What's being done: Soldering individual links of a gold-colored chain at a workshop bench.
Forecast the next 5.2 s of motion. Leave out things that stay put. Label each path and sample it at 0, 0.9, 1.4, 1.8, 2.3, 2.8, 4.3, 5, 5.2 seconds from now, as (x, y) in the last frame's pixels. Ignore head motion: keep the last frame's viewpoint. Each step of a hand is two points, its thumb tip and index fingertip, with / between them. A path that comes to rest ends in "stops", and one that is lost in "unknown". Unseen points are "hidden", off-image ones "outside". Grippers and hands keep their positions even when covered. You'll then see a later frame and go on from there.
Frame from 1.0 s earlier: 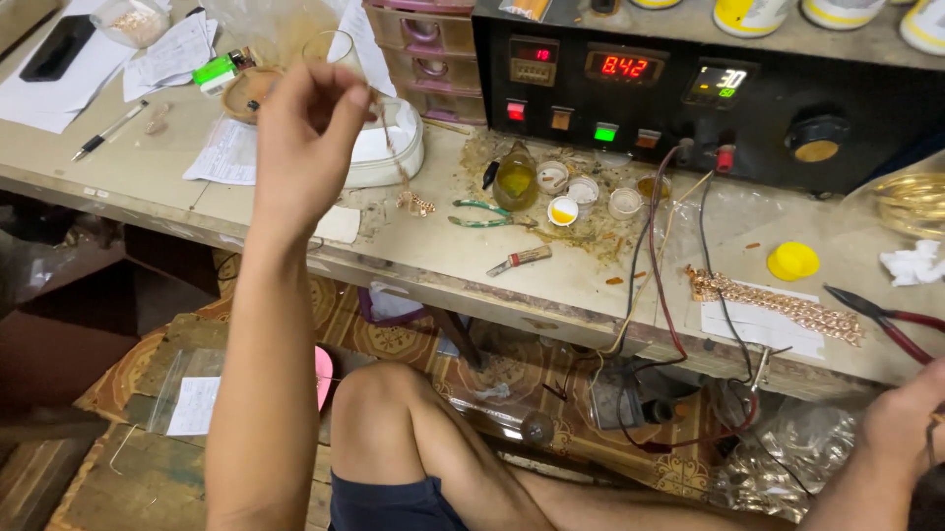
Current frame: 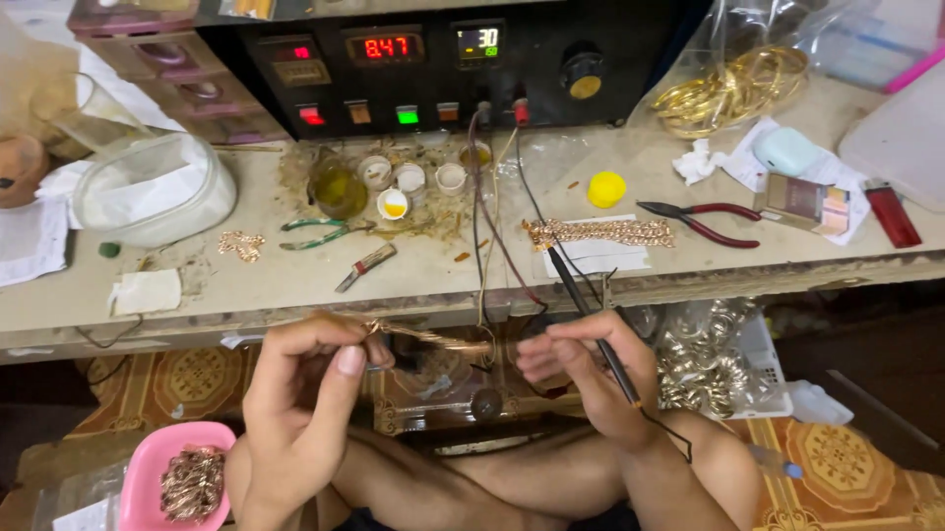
gold-colored link chain: (433, 339) (493, 336) (525, 330) (552, 317) (551, 323) (569, 325) (602, 319) stops
black wired pen tool: (594, 327) (609, 320) (667, 304) (693, 306) (691, 292) (666, 250) (453, 172) (424, 168) (425, 167)
left hand: (353, 356)/(351, 344) (389, 354)/(402, 335) (423, 347)/(431, 330) (457, 333)/(458, 312) (464, 359)/(472, 341) (508, 388)/(519, 385) (546, 393)/(553, 389) (549, 401)/(556, 397) (548, 401)/(555, 398)
right hand: (560, 346)/(552, 336) (570, 344)/(565, 321) (622, 318)/(620, 306) (655, 313)/(642, 303) (646, 308)/(637, 293) (630, 263)/(623, 253) (441, 172)/(436, 185) (406, 171)/(408, 183) (407, 172)/(411, 182)

